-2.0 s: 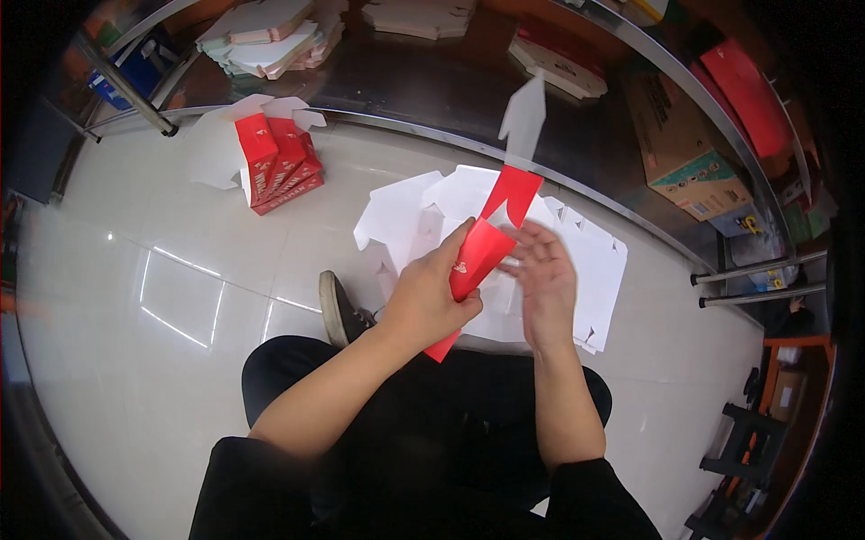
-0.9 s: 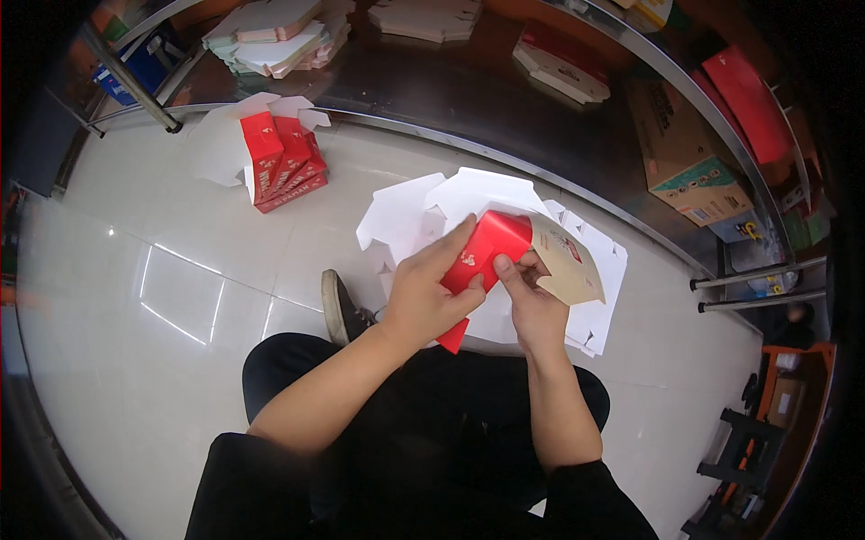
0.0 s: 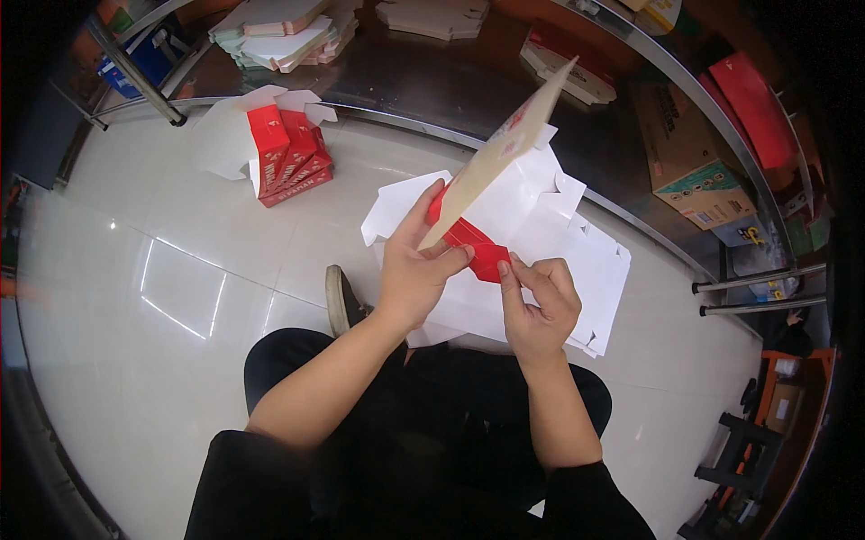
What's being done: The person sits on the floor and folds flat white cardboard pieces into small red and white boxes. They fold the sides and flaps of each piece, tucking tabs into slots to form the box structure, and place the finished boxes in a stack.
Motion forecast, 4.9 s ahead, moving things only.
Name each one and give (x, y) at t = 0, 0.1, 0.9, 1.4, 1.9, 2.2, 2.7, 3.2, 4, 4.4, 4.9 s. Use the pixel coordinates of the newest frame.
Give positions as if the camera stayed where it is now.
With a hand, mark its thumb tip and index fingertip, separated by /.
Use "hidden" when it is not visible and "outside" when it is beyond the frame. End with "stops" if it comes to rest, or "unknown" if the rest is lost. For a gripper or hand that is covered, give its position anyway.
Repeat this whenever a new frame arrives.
red and white cardboard box: (493, 202) (497, 203) (492, 225) (507, 222) (483, 233) (501, 259) (502, 241) (488, 246) (498, 266) (497, 262) (487, 266)
left hand: (473, 251)/(441, 187) (470, 253)/(444, 185) (479, 246)/(455, 197) (495, 286)/(459, 185) (451, 220)/(398, 178) (497, 297)/(495, 220) (482, 282)/(500, 224) (482, 274)/(479, 213) (485, 291)/(489, 221) (482, 280)/(481, 207) (476, 288)/(485, 219)
right hand: (506, 268)/(511, 262) (506, 268)/(512, 261) (522, 255)/(522, 247) (510, 257)/(512, 250) (530, 271)/(513, 250) (557, 254)/(524, 237) (554, 257)/(548, 248) (516, 249)/(511, 246) (504, 266)/(508, 257) (513, 258)/(522, 257) (489, 274)/(502, 267)

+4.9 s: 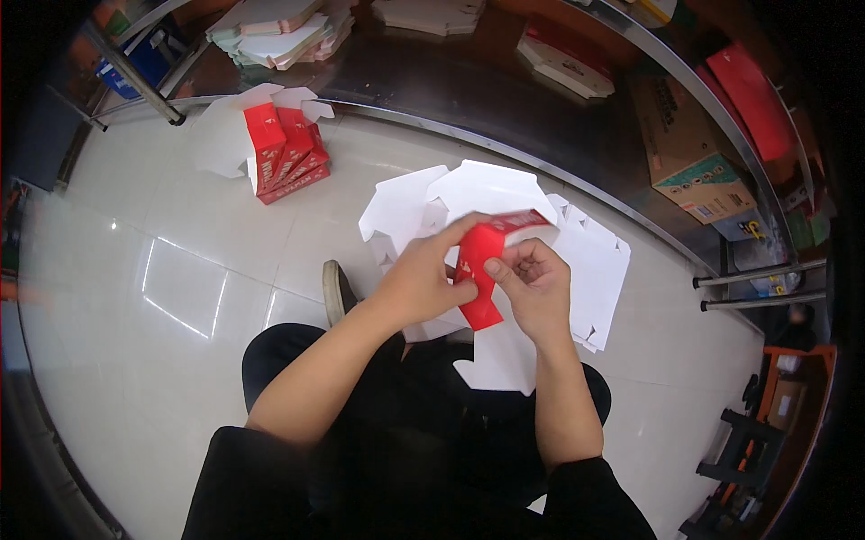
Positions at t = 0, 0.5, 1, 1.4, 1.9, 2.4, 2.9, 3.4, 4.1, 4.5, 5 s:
red and white cardboard box: (481, 259) (448, 216) (476, 222) (490, 229) (454, 227) (220, 130) (246, 150) (245, 145) (248, 136) stops
red and white cardboard box: (493, 192) (493, 192) (493, 192) (493, 192) (493, 192) (493, 192) (493, 192) (493, 192) (478, 233) (511, 195) (514, 168)
left hand: (471, 281)/(479, 212) (417, 211)/(381, 174) (455, 256)/(456, 192) (478, 275)/(482, 219) (391, 176)/(370, 170) (212, 188)/(222, 181) (254, 189)/(251, 192) (270, 178)/(261, 186) (264, 205)/(245, 188) (349, 165)/(351, 168) (430, 200)/(428, 183)
right hand: (483, 267)/(497, 260) (462, 297)/(460, 294) (470, 275)/(480, 274) (482, 270)/(492, 254) (488, 291)/(471, 277) (491, 254)/(499, 215) (489, 256)/(498, 215) (485, 255)/(494, 214) (526, 251)/(542, 236) (567, 227)/(570, 217) (531, 222)/(539, 214)

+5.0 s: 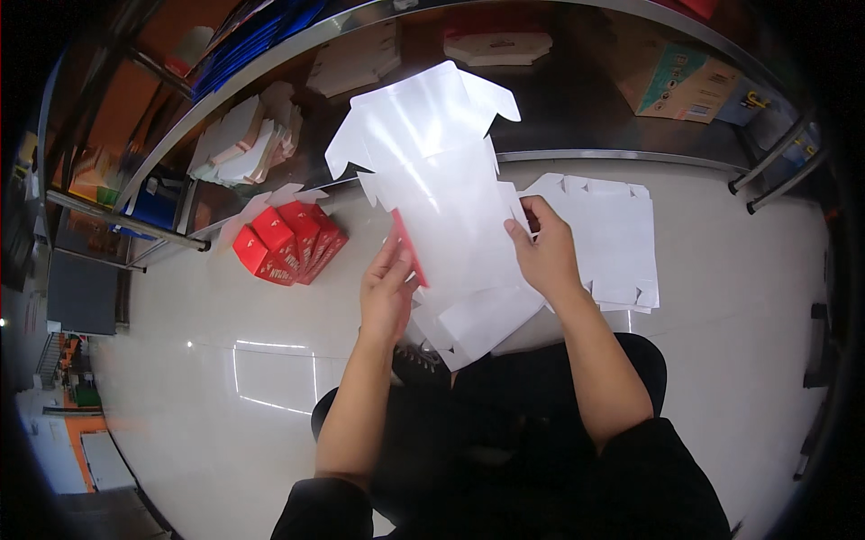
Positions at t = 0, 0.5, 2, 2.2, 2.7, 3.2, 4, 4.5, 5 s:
red and white cardboard box: (439, 196) (438, 213) (452, 234) (446, 243) (448, 246) (444, 240) (454, 208) (425, 197) (435, 198)
left hand: (404, 248)/(406, 230) (397, 253)/(399, 252) (455, 293)/(404, 229) (458, 291)/(408, 233) (442, 291)/(418, 240) (419, 283)/(393, 246) (425, 275)/(395, 231) (407, 265)/(390, 245) (424, 274)/(396, 252)
right hand: (511, 222)/(516, 211) (515, 224)/(522, 213) (476, 242)/(472, 231) (466, 254)/(467, 239) (469, 242)/(473, 241) (445, 270)/(456, 254) (442, 307)/(447, 264) (454, 270)/(454, 265) (442, 287)/(441, 282)

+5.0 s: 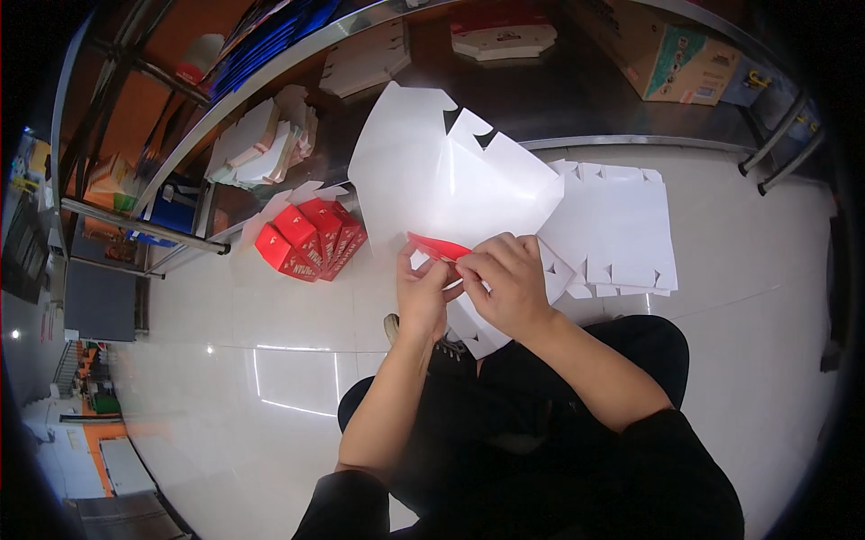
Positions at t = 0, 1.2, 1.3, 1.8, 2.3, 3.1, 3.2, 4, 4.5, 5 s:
red and white cardboard box: (457, 186) (466, 220) (468, 216) (469, 249) (464, 247) (467, 277) (465, 256) (476, 205) (439, 214) (318, 288)
left hand: (449, 261)/(420, 241) (481, 284)/(427, 209) (474, 278)/(434, 213) (466, 275)/(439, 233) (457, 268)/(431, 239) (447, 270)/(424, 220) (430, 260)/(404, 223) (464, 270)/(427, 229) (376, 235)/(374, 230) (289, 339)/(290, 330)
right hand: (468, 270)/(467, 265) (489, 240)/(472, 216) (489, 241)/(472, 211) (480, 247)/(482, 230) (476, 247)/(501, 206) (461, 281)/(489, 277) (461, 297)/(487, 286) (471, 266)/(485, 246) (484, 289)/(491, 258) (483, 284)/(492, 252)

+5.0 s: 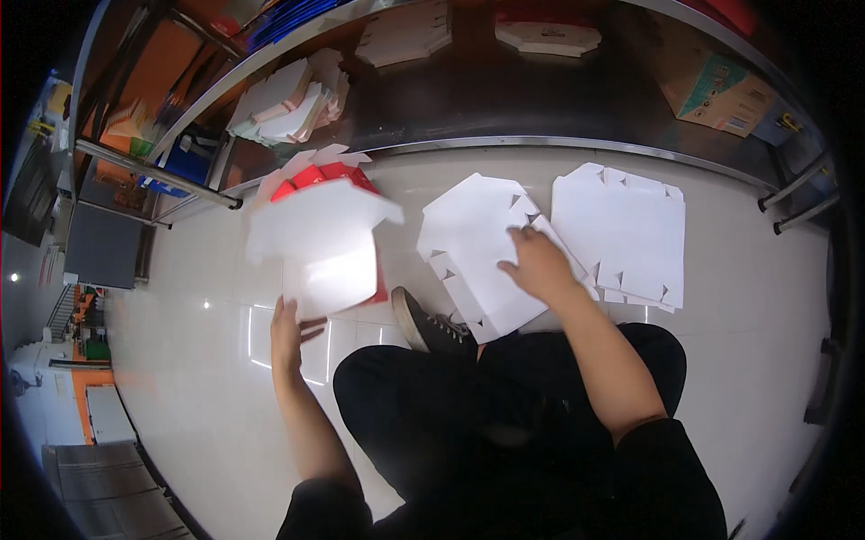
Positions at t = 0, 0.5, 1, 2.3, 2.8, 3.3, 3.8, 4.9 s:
red and white cardboard box: (327, 252) (330, 324) (323, 324) stops
red and white cardboard box: (489, 254) (495, 246) (496, 224) (509, 201) (482, 206) (475, 213) (485, 211) (495, 218)
left hand: (291, 300)/(292, 292) (326, 349)/(315, 360) (422, 249)/(429, 244) (477, 240)/(476, 238) (479, 250)/(463, 228) (493, 259)/(472, 213) (483, 270)/(473, 216) (482, 256)/(450, 198)
right hand: (495, 269)/(507, 239) (484, 301)/(493, 297) (508, 227)/(511, 224) (497, 253)/(495, 239) (499, 234)/(500, 227) (495, 232)/(483, 238) (491, 237)/(478, 247) (480, 247)/(487, 230)

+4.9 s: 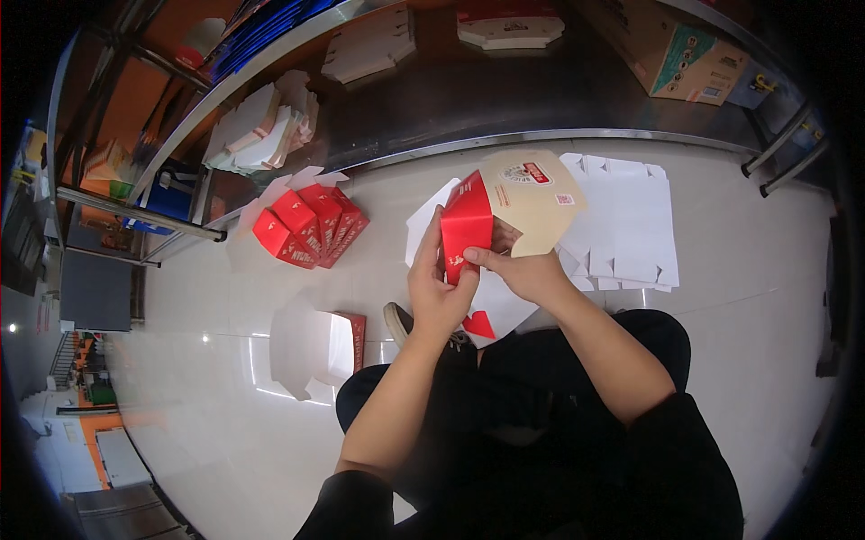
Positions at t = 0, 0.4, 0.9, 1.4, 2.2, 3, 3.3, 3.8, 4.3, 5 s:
red and white cardboard box: (480, 223) (475, 217) (436, 187) (455, 188) (464, 195) (463, 196) (463, 232) (483, 245) (487, 253) (466, 255)
left hand: (471, 262)/(432, 208) (462, 261)/(433, 216) (418, 240)/(409, 218) (435, 247)/(411, 222) (448, 255)/(417, 221) (457, 251)/(412, 212) (494, 285)/(389, 203) (471, 269)/(433, 214) (476, 264)/(455, 228) (459, 267)/(431, 224)
right hand: (467, 254)/(473, 236) (469, 249)/(464, 233) (478, 251)/(480, 244) (473, 251)/(473, 244) (474, 251)/(475, 250) (473, 248)/(473, 209) (485, 239)/(487, 184) (492, 228)/(472, 224) (505, 212)/(499, 210) (489, 222)/(490, 217)

